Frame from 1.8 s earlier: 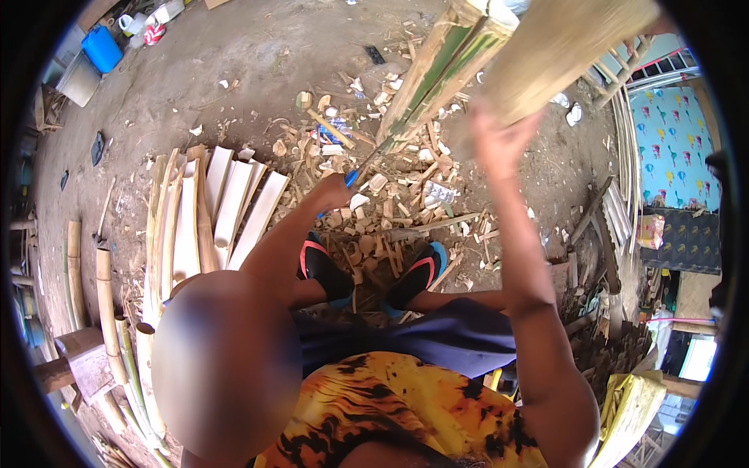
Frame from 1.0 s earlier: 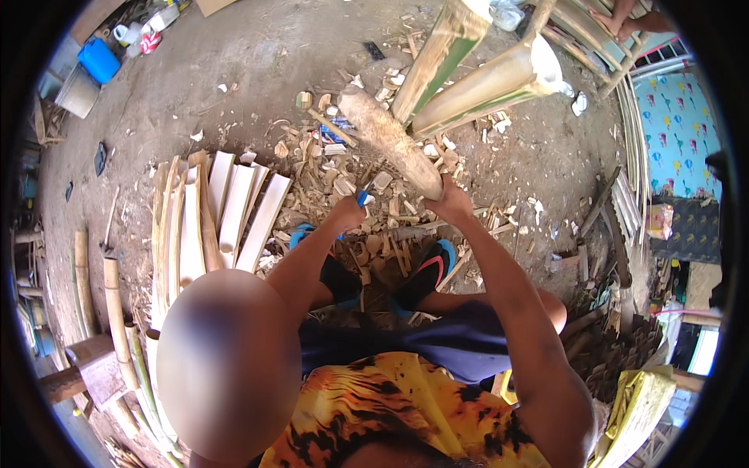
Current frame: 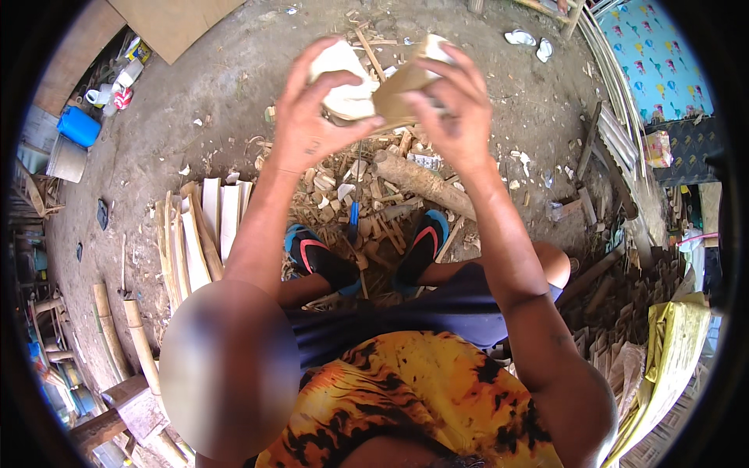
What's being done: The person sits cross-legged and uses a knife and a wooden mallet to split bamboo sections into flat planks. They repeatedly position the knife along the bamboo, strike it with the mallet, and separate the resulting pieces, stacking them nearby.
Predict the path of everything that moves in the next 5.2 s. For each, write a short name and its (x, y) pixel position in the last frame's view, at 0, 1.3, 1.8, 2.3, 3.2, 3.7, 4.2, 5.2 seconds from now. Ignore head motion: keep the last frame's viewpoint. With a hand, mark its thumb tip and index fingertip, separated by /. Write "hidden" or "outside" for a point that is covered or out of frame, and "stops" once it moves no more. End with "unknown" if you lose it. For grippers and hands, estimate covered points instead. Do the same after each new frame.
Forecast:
blue-handled knife: (356, 193) (362, 185) (420, 183) (411, 170) (404, 104) (386, 90) (379, 87) (376, 87)
green-striped bamboo piece: (344, 84) (361, 76) (357, 59) (378, 46) (338, 64) (348, 62) (351, 57) (388, 33)
tan bamboo half section: (412, 82) (462, 152) stops
left hand: (361, 115)/(346, 72) (401, 120)/(379, 79) (404, 85)/(381, 68) (417, 41)/outside (355, 57)/(309, 35) (350, 12)/outside outside (377, 110)/(388, 131)
right hand: (406, 98)/(421, 91) (347, 210)/(368, 200) (408, 209)/(415, 207) (416, 195)/(422, 184) (420, 176)/(418, 136) (410, 182)/(410, 144) (400, 165)/(400, 135) (451, 78)/(461, 70)

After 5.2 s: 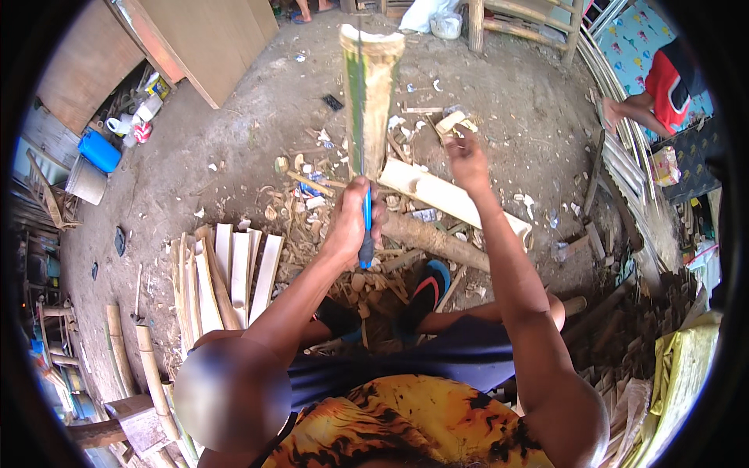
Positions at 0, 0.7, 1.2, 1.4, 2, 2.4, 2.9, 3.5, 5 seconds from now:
blue-handled knife: (364, 152) (334, 147) (331, 149) (331, 152) (331, 142) (326, 146) (328, 207) (345, 213) (358, 245)
wooden log mallet: (433, 240) (433, 240) (433, 240) (433, 240) (417, 220) (534, 33) (329, 72) (338, 157) (399, 214)
green-striped bamboo piece: (370, 99) (374, 95) (376, 106) (370, 114) (368, 105) (372, 101) (371, 117) (398, 93) (436, 171)
pale bamboo plank: hidden hidden hidden hidden hidden hidden hidden (366, 89) (337, 117)
left hand: (362, 177)/(374, 196) (323, 168)/(344, 198) (325, 157)/(344, 185) (322, 160)/(340, 190) (317, 166)/(345, 192) (316, 159)/(346, 183) (325, 174)/(341, 198) (344, 224)/(335, 224) (334, 176)/(327, 173)
right hand: (441, 134)/(452, 123) (377, 45)/(370, 19) (380, 43)/(372, 17) (411, 72)/(422, 50) (449, 250)/(458, 220) (504, 76)/(553, 47) (429, 118)/(431, 48) (389, 207)/(399, 164) (435, 165)/(428, 174)

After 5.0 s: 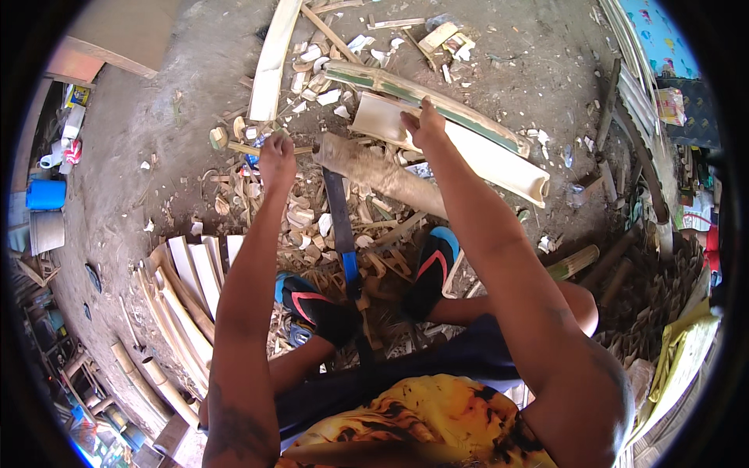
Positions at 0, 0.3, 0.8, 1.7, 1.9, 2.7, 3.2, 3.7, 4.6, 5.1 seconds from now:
blue-handled knife: (339, 222) (339, 222) (339, 222) (339, 222) (339, 222) (339, 222) (339, 222) (339, 222) (339, 222) (317, 212)
green-striped bamboo piece: (427, 103) (427, 103) (427, 104) (270, 199) (210, 259) (199, 297) stops
pale bamboo plank: (274, 56) (275, 50) (317, 52) (216, 192) (157, 270) (167, 323) stops
tan bamboo half section: (459, 149) (459, 149) (459, 149) (459, 149) (459, 149) (459, 149) (459, 149) (460, 145) (157, 140) (225, 144)
left hand: (288, 139)/(278, 135) (281, 107)/(252, 93) (307, 94)/(300, 87) (150, 281)/(145, 253) (149, 355)/(136, 337) (187, 365)/(165, 351) (312, 210)/(310, 192) (406, 190)/(419, 157) (350, 230)/(321, 223) (332, 236)/(312, 222)
right hand: (426, 97)/(416, 109) (434, 89)/(431, 97) (433, 114)/(439, 109) (320, 187)/(288, 151) (232, 242)/(189, 225) (204, 306)/(184, 281) (431, 159)/(434, 160) (479, 159)/(483, 163) (180, 98)/(131, 22) (188, 60)/outside

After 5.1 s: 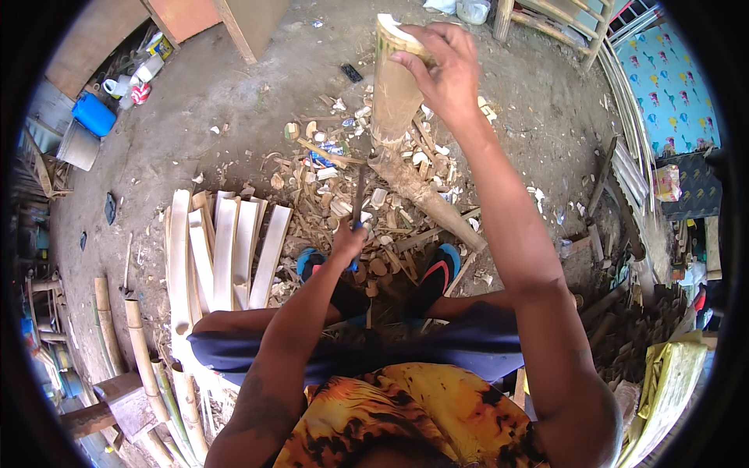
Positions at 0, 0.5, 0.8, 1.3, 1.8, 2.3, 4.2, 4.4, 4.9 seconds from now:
blue-handled knife: (358, 205) (368, 151) (398, 132) (390, 117) (383, 102) (383, 105) (364, 168) (367, 159) (368, 159)
wooden log mallet: (426, 199) (426, 199) (426, 199) (426, 199) (432, 198) (652, 35) (368, 124) (379, 106) (401, 134)
tan bamboo half section: (396, 84) (396, 77) (392, 75) (386, 73) (383, 59) (384, 64) (408, 55) (415, 46) (415, 45)
left hand: (364, 227)/(349, 215) (378, 181)/(353, 125) (407, 186)/(388, 134) (400, 182)/(383, 133) (395, 173)/(381, 126) (397, 145)/(383, 106) (368, 190)/(358, 197) stops
right hand: (395, 52)/(408, 26) outside outside (471, 46)/(470, 41) (456, 233)/(466, 210) (609, 51)/(654, 42) (403, 159)/(417, 125) (413, 172)/(428, 136) (432, 197)/(448, 162)

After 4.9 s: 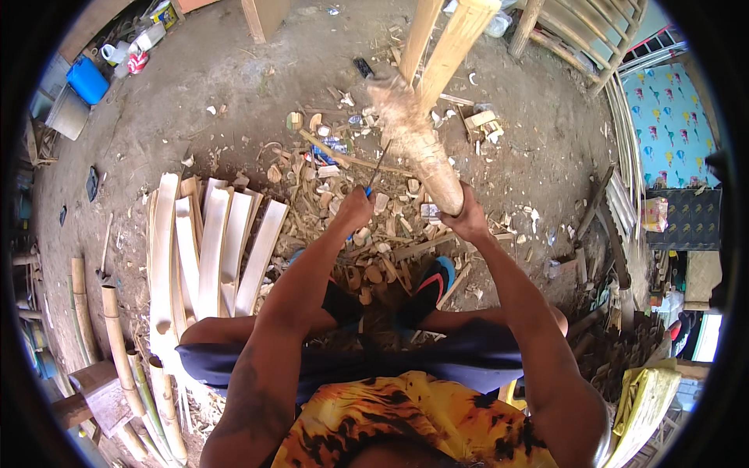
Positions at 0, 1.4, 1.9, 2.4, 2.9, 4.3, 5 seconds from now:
blue-handled knife: (379, 164) (362, 207) (362, 207) (362, 207) (362, 207) (362, 207) hidden
wooden log mallet: (418, 143) (452, 239) (452, 239) (452, 239) (452, 239) hidden hidden
tan bamboo half section: (445, 53) (460, 120) (463, 118) (437, 137) (251, 138) (192, 302) (192, 302)
left hand: (374, 193)/(362, 198) (480, 107)/(457, 70) (440, 143)/(415, 135) (429, 132)/(393, 127) (244, 186)/(216, 148) outside (275, 429)/(264, 419)
right hand: (439, 211)/(460, 177) (417, 165)/(427, 153) (453, 125)/(454, 136) (414, 168)/(425, 169) (274, 226)/(277, 203) (188, 334)/(182, 320) (222, 433)/(213, 429)

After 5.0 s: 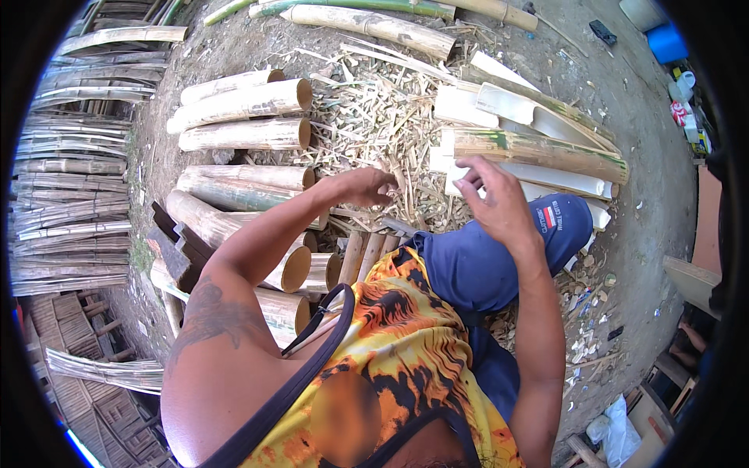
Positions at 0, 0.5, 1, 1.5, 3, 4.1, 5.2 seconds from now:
whole bamboo tube: (246, 197) (246, 197) (245, 196) (282, 172) (314, 168) (694, 289) (615, 451)
left hand: (389, 202)/(396, 185) (324, 224)/(341, 194) (316, 231)/(343, 199) (380, 176)/(390, 135) (426, 178)/(436, 127) (551, 190)/(592, 139) (566, 346)/(582, 343)
right hand: (460, 183)/(461, 166) (398, 198)/(397, 181) (409, 197)/(411, 184) (420, 199)/(421, 187) (432, 154)/(447, 151) (651, 220)/(656, 199) (619, 431)/(608, 442)

